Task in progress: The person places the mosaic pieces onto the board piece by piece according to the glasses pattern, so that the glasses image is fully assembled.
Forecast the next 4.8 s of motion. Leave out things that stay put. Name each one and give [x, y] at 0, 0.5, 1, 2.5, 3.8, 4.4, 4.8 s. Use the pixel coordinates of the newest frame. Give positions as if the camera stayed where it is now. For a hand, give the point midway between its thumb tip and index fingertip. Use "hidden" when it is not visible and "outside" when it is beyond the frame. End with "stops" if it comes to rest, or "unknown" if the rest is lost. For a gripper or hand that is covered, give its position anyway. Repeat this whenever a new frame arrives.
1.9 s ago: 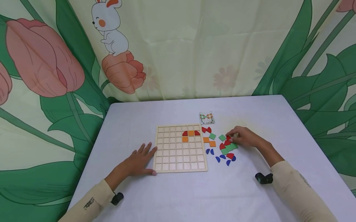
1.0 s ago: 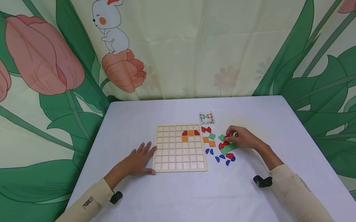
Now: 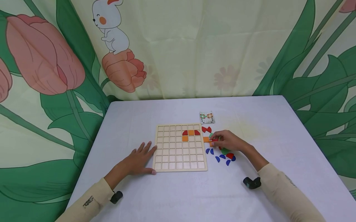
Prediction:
red quarter-circle tile: [214, 140] [204, 142] [196, 143] [186, 144] stops
right hand: [212, 144] [205, 144] [197, 145] [188, 146] [207, 139] stops

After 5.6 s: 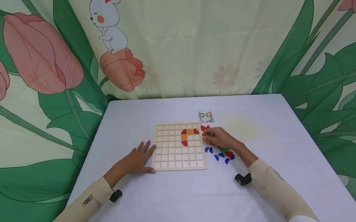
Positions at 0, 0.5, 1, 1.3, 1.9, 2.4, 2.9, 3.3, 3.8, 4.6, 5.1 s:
orange square tile: [205, 138] [201, 141] [198, 141] [196, 142] [195, 142] [195, 142] [191, 143] stops
right hand: [205, 139] [202, 142] [200, 142] [199, 142] [198, 142] [197, 142] [192, 144] [192, 144] [192, 144] [192, 145] [194, 143]

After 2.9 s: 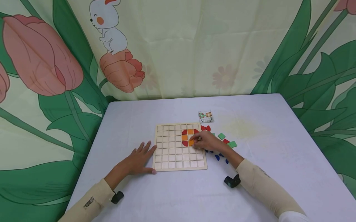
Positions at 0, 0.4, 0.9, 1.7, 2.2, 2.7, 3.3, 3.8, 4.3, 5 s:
right hand: [193, 144] [193, 144] [192, 145] [192, 145] [195, 143] [210, 138] [222, 139] [227, 141] stops

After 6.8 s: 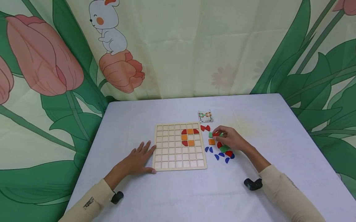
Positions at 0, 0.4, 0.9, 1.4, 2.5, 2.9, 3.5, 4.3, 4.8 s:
red quarter-circle tile: [216, 134] [211, 134] [206, 136] [200, 140] [197, 142] stops
right hand: [215, 137] [210, 137] [205, 138] [201, 141] [197, 143] [198, 144] [202, 137] [212, 140] [211, 141]

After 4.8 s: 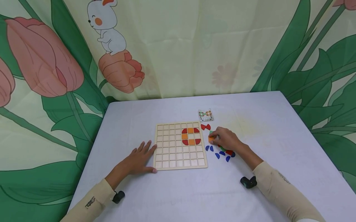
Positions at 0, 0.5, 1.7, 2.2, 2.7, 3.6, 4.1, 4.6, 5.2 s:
orange square tile: [211, 140] [212, 140] [208, 138] [202, 138] [198, 135] stops
right hand: [212, 140] [212, 141] [207, 140] [203, 138] [200, 136] [199, 136] [201, 134] [217, 137] [233, 153]

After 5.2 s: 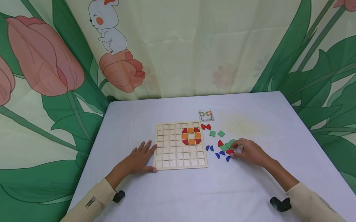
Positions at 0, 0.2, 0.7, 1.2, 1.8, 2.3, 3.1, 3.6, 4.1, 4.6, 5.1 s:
blue semicircle tile: [233, 154] [234, 153] [236, 152] [235, 151] [230, 151] [217, 149] [200, 146] [199, 147] stops
right hand: [233, 153] [235, 155] [236, 154] [237, 154] [231, 154] [217, 152] [200, 149] stops

